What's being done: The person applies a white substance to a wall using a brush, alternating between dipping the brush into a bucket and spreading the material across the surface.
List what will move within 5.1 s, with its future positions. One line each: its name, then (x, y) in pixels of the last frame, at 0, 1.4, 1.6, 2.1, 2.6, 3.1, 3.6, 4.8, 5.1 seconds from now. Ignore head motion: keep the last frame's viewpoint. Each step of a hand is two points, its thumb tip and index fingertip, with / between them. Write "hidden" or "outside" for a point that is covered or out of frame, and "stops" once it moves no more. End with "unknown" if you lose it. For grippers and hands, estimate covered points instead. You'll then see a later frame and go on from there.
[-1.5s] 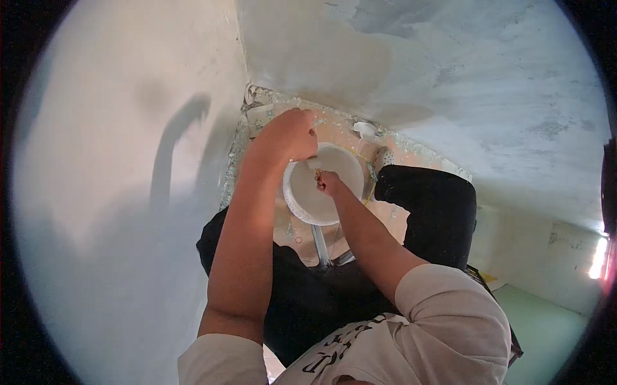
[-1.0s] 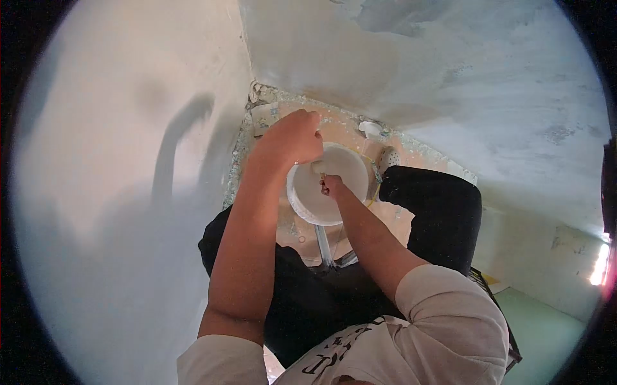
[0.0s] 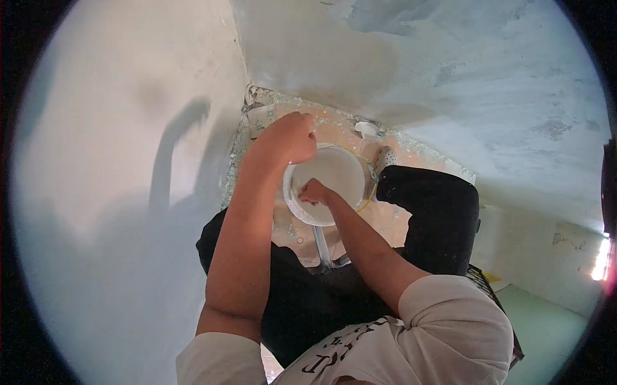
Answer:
wooden-handled paintbrush: (302, 191) (315, 181) (329, 173) (360, 115) (383, 113) (376, 87) (367, 93) (370, 106) (420, 75)
left hand: (307, 136)/(307, 124) (293, 135)/(290, 127) (270, 141)/(265, 136) (356, 138)/(341, 144) (384, 123)/(387, 132) (377, 92)/(377, 108) (363, 98)/(369, 108) (365, 105)/(370, 116) (419, 77)/(418, 94)
right hand: (302, 194)/(305, 196) (330, 190)/(330, 193) (350, 182)/(346, 182) (375, 147)/(367, 138) (397, 146)/(394, 145) (434, 129)/(438, 131) (436, 130)/(435, 131) (433, 127)/(446, 138) (430, 126)/(444, 137)

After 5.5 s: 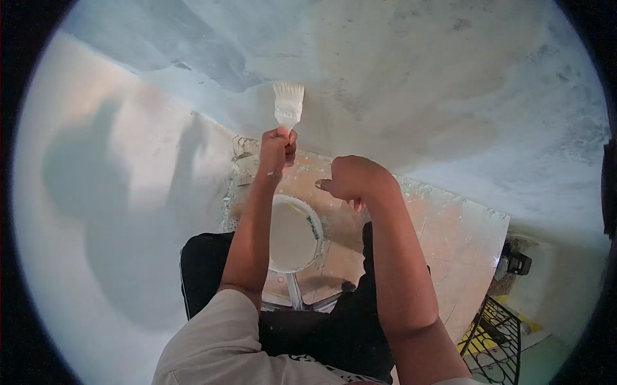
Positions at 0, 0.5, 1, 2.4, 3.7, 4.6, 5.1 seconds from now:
wooden-handled paintbrush: (287, 118) (303, 151) (282, 137) (288, 126) (317, 163) (299, 141) (317, 157)
left hand: (287, 126)/(288, 143) (301, 156)/(302, 166) (280, 139)/(282, 155) (285, 133)/(289, 150) (313, 167)/(314, 173) (297, 151)/(298, 162) (314, 163)/(315, 171)
right hand: (319, 184)/(350, 195) (316, 184)/(347, 193) (304, 179)/(334, 189) (311, 182)/(341, 190) (305, 186)/(337, 193) (312, 188)/(342, 198) (308, 185)/(340, 195)

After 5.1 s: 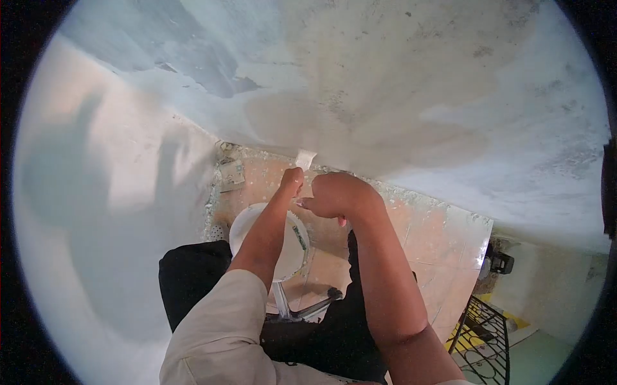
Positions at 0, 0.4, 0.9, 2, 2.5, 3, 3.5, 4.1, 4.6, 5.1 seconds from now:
wooden-handled paintbrush: (303, 165) (292, 162) (275, 158) (306, 161) (250, 127) (298, 149) (289, 132) (299, 136) (276, 134) (280, 95)
left hand: (300, 171)/(300, 180) (289, 167)/(290, 177) (274, 164)/(277, 178) (305, 158)/(303, 169) (249, 140)/(256, 164) (297, 152)/(300, 170) (285, 137)/(291, 160) (301, 146)/(302, 162) (270, 137)/(279, 155) (286, 114)/(287, 133)
right hand: (299, 202)/(332, 211) (311, 198)/(338, 207) (317, 199)/(346, 210) (315, 199)/(341, 209) (314, 204)/(341, 212) (314, 204)/(342, 211) (311, 204)/(341, 212) stops

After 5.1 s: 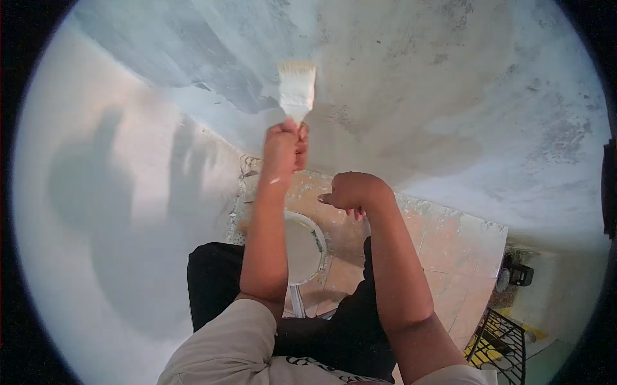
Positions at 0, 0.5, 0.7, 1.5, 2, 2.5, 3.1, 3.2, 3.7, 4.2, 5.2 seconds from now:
wooden-handled paintbrush: (296, 110) (316, 169) (320, 164) (317, 136) (328, 179) (304, 127) (320, 144) (322, 153) (329, 179) (338, 174) (243, 189)
left hand: (301, 124)/(302, 139) (315, 175)/(319, 188) (318, 169)/(322, 179) (319, 150)/(320, 157) (327, 185)/(327, 193) (300, 135)/(310, 154) (323, 155)/(324, 162) (325, 160)/(326, 170) (325, 187)/(327, 193) (334, 174)/(335, 179) (256, 207)/(265, 205)
right hand: (320, 199)/(350, 209) (325, 201)/(351, 210) (326, 200)/(352, 209) (325, 200)/(354, 210) (327, 203)/(352, 210) (325, 202)/(353, 210) (333, 203)/(360, 213) (336, 204)/(362, 212) (336, 205)/(359, 212) (333, 202)/(356, 210) (264, 224)/(279, 231)

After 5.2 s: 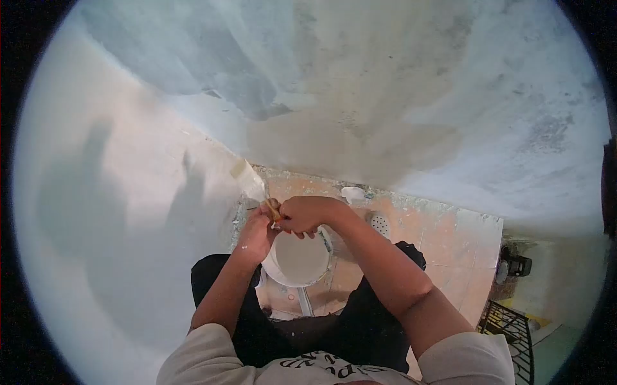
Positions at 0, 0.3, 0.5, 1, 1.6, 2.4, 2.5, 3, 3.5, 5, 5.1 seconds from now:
wooden-handled paintbrush: (258, 193) (271, 204) (282, 219) (282, 246) (284, 249) (295, 241) (294, 240) (276, 258) (272, 258) (287, 212) (290, 205)
left hand: (272, 209)/(280, 207) (274, 238)/(270, 237) (259, 239)/(256, 236) (237, 224)/(234, 223) (241, 216)/(240, 212) (237, 222)/(239, 222) (234, 222)/(237, 220) (235, 220)/(236, 218) (234, 217)/(235, 214) (220, 222)/(224, 218) (244, 226)/(249, 219)
right hand: (281, 226)/(295, 231) (300, 216)/(313, 219) (308, 224)/(320, 225) (300, 244)/(306, 245) (291, 254)/(290, 258) (299, 249)/(296, 251) (298, 247)/(294, 249) (281, 264)/(284, 266) (278, 267)/(280, 269) (300, 246)/(297, 233) (301, 241)/(298, 230)

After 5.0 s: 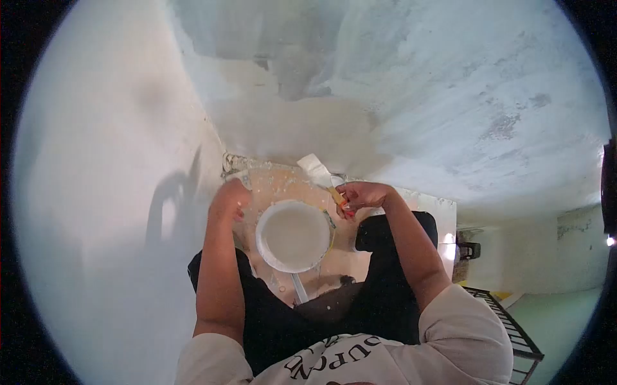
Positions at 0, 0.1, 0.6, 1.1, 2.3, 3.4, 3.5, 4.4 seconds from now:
wooden-handled paintbrush: (325, 182) (326, 176) (329, 174) (355, 153) (395, 113) (389, 110) (374, 116) (383, 112)
left hand: (244, 199)/(243, 197) (261, 206)/(261, 200) (333, 188)/(335, 193) (361, 164)/(359, 163) (396, 125)/(398, 134) (387, 118)/(391, 133) (371, 124)/(376, 136) (381, 122)/(386, 131)
right hand: (343, 210)/(331, 202) (340, 206)/(331, 199) (345, 209)/(338, 205) (401, 178)/(412, 188) (400, 174)/(408, 187) stops

